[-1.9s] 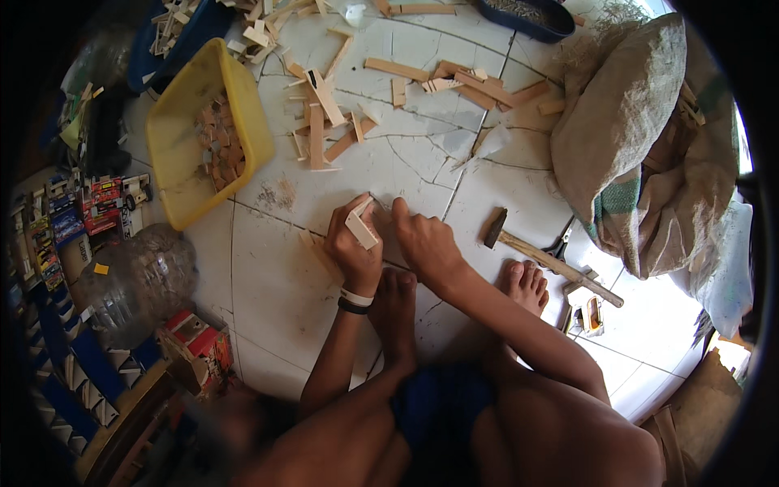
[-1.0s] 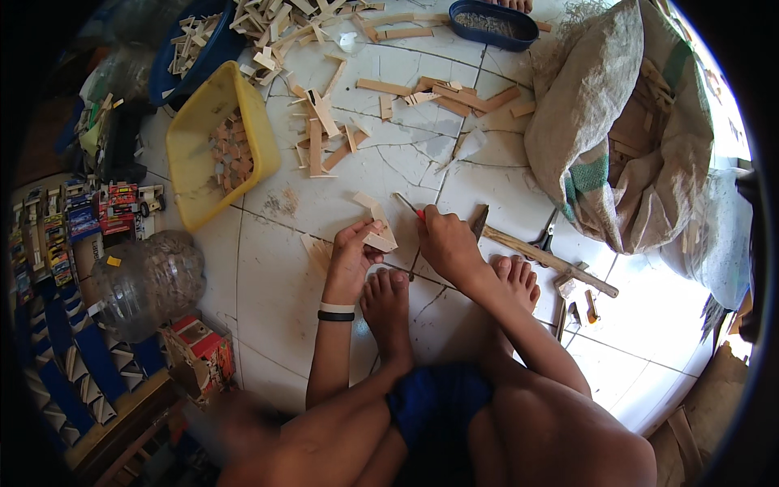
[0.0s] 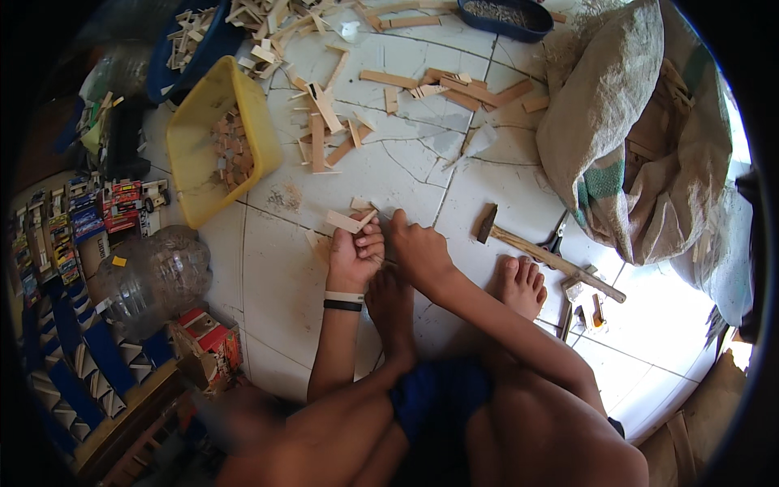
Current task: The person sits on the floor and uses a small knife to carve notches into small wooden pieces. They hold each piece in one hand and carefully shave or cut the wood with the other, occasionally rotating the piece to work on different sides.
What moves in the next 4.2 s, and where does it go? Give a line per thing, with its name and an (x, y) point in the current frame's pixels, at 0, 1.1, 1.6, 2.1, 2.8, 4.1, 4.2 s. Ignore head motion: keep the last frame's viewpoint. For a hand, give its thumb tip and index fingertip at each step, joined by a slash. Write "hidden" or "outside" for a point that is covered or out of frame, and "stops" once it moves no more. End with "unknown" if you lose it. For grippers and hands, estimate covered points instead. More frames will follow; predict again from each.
red-handled knife: (389, 224) (391, 207) (391, 214) (390, 213) (396, 213) (440, 204) (440, 203)
U-shaped wooden piece: (355, 219) (375, 211) (370, 217) (366, 221) (368, 220) hidden hidden
left hand: (359, 211)/(370, 219) (381, 205)/(389, 220) (377, 203)/(386, 222) (371, 201)/(380, 220) (370, 202)/(379, 223) (332, 128)/(315, 118) (333, 130)/(316, 121)
right hand: (399, 244)/(403, 230) (401, 221)/(406, 210) (404, 228)/(407, 219) (399, 222)/(402, 213) (410, 227)/(411, 220) (433, 208)/(438, 223) (433, 208)/(438, 222)

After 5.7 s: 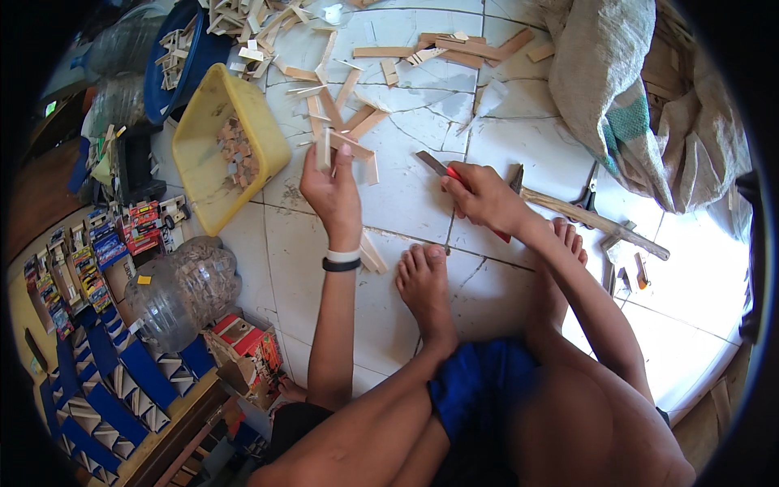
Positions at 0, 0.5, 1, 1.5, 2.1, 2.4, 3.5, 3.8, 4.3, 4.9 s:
red-handled knife: (452, 174) (425, 187) (417, 195) (416, 196) (444, 201) (452, 194) (426, 199) (425, 203) (426, 206) (420, 199)
U-shaped wooden piece: (342, 149) (373, 195) (378, 200) (381, 200) (374, 178) (392, 190) (373, 196) (378, 201) (381, 205) (373, 204)
left hand: (351, 148)/(343, 138) (380, 181)/(376, 173) (385, 179)/(380, 172) (386, 179)/(379, 170) (379, 182)/(379, 173) (389, 200)/(395, 189) (391, 196)/(388, 185) (395, 198)/(392, 187) (396, 202)/(393, 188) (390, 200)/(386, 188)
right hand: (444, 181)/(454, 193) (431, 199)/(438, 193) (425, 210)/(431, 199) (431, 214)/(431, 206) (450, 215)/(460, 210) (456, 205)/(467, 205) (437, 234)/(445, 208) (430, 240)/(442, 212) (435, 244)/(442, 211) (436, 228)/(438, 208)

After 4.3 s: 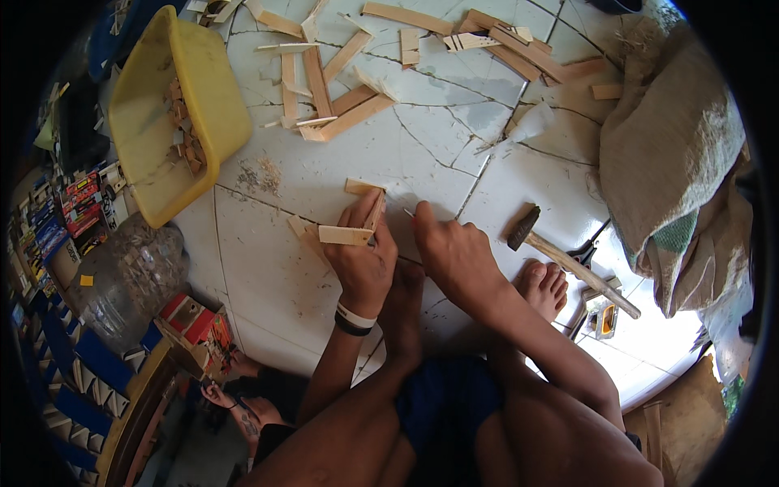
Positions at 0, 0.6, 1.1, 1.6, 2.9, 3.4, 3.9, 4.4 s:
red-handled knife: (410, 213) (406, 203) (403, 212) (402, 206) (401, 192) (442, 201) (453, 197) (451, 197)
U-shaped wooden piece: (363, 217) (351, 212) (354, 213) (354, 209) (349, 187) (367, 199) (159, 21) hidden
U-shaped wooden piece: (355, 117) (355, 117) (355, 117) (355, 117) (355, 117) (355, 117) (355, 117) (361, 98)
left hand: (379, 209)/(378, 191) (371, 204)/(369, 188) (372, 204)/(370, 189) (373, 203)/(372, 186) (372, 190)/(369, 177) (395, 207)/(396, 206) (144, 27)/(155, 18) (369, 109)/(374, 89)
right hand: (414, 257)/(429, 223) (418, 238)/(425, 219) (418, 241)/(422, 222) (417, 233)/(420, 217) (415, 228)/(421, 207) (441, 209)/(449, 209) (451, 208)/(457, 205) (449, 208)/(458, 209)

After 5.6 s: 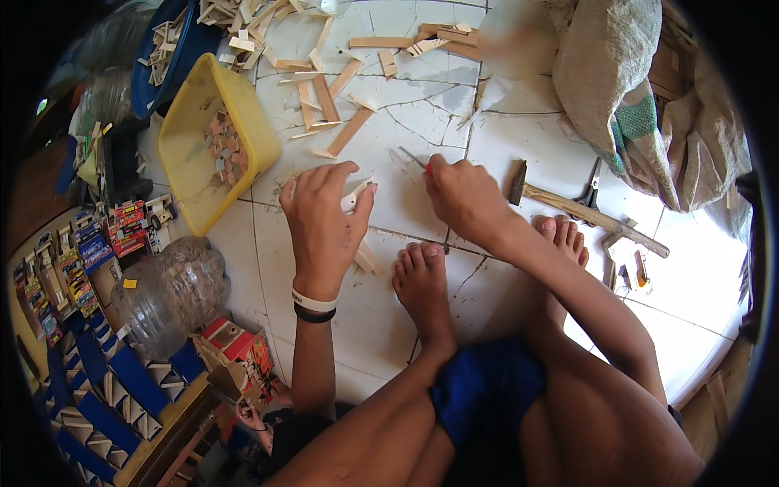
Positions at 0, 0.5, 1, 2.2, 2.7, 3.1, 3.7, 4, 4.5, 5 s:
red-handled knife: (425, 168) (424, 199) (424, 191) (426, 206) (418, 192) (427, 194) (442, 207) (471, 185) (455, 188) (418, 190)
U-shaped wooden piece: (353, 195) (344, 199) (372, 189) (371, 193) (371, 194) (369, 184) (384, 210) (392, 217) (364, 208) (373, 202)
left hand: (358, 181)/(343, 154) (368, 217)/(339, 207) (396, 182)/(389, 176) (394, 183)/(391, 181) (393, 181)/(391, 178) (390, 178)/(386, 171) (384, 206)/(386, 195) (382, 204)/(388, 185) (373, 186)/(374, 171) (379, 184)/(377, 172)
right hand: (432, 188)/(442, 185) (431, 213)/(440, 207) (431, 203)/(440, 198) (439, 238)/(445, 212) (433, 236)/(437, 202) (445, 216)/(448, 205) (451, 215)/(461, 216) (470, 198)/(480, 202) (455, 201)/(464, 202) (424, 201)/(434, 196)

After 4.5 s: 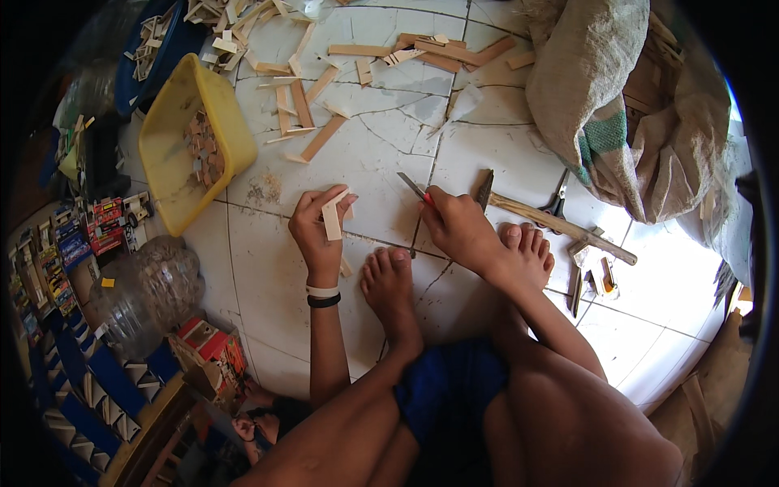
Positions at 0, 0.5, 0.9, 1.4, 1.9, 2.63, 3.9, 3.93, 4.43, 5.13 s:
red-handled knife: (424, 195) (388, 196) (380, 201) (375, 201) (376, 196) (384, 184) (416, 190) (417, 190) (409, 194) (386, 174)
U-shaped wooden piece: (335, 212) (344, 207) (346, 209) (344, 207) (343, 204) (343, 199) (230, 161) (181, 143) hidden hidden
U-shaped wooden piece: (323, 136) (323, 136) (323, 136) (323, 136) (323, 136) (323, 136) (323, 136) (323, 136) (328, 130) (298, 167)
left hand: (344, 191)/(345, 176) (349, 189)/(349, 177) (352, 191)/(352, 184) (353, 188)/(352, 184) (353, 185)/(352, 181) (353, 183)/(352, 179) (247, 164)/(255, 152) (203, 147)/(213, 133) (331, 146)/(324, 126) (319, 166)/(309, 157)
right hand: (423, 207)/(432, 208) (393, 206)/(403, 202) (385, 213)/(393, 201) (392, 222)/(393, 202) (397, 221)/(395, 201) (385, 199)/(394, 195) (413, 197)/(421, 201) (413, 198)/(421, 201) (408, 205)/(417, 205) (393, 192)/(402, 182)

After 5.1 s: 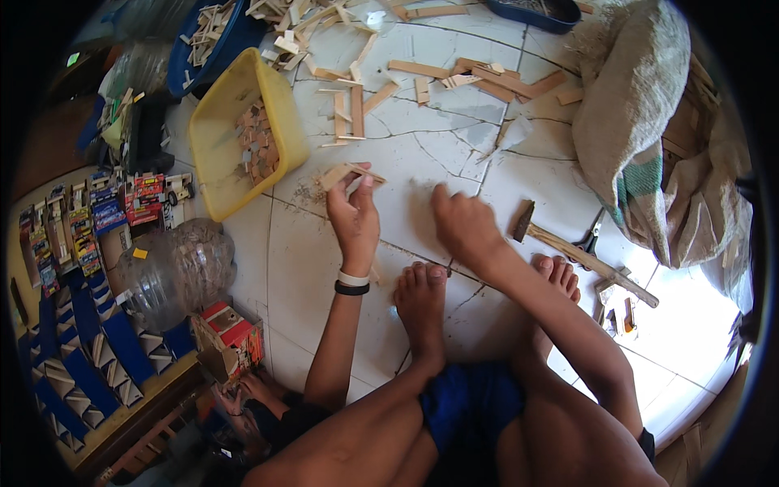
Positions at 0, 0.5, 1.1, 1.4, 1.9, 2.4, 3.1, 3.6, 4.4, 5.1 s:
red-handled knife: (432, 192) (421, 206) (414, 214) (417, 213) (423, 202) (423, 205) (426, 215) (429, 206) (430, 212) (429, 206)
U-shaped wooden piece: (349, 174) (379, 210) (382, 222) (383, 218) (387, 205) (391, 206) (397, 216) (391, 204) (402, 216) (391, 212)
left hand: (370, 175)/(361, 166) (386, 198)/(386, 189) (392, 201)/(392, 196) (390, 199)/(390, 195) (396, 195)/(395, 191) (398, 195)/(397, 191) (399, 208)/(398, 190) (399, 198)/(399, 185) (404, 209)/(402, 189) (400, 198)/(397, 191)
right hand: (437, 210)/(446, 202) (429, 223)/(435, 216) (424, 239)/(427, 220) (425, 231)/(428, 215) (428, 214)/(437, 210) (433, 219)/(439, 213) (438, 234)/(440, 220) (426, 214)/(436, 214) (444, 248)/(443, 221) (421, 217)/(431, 221)

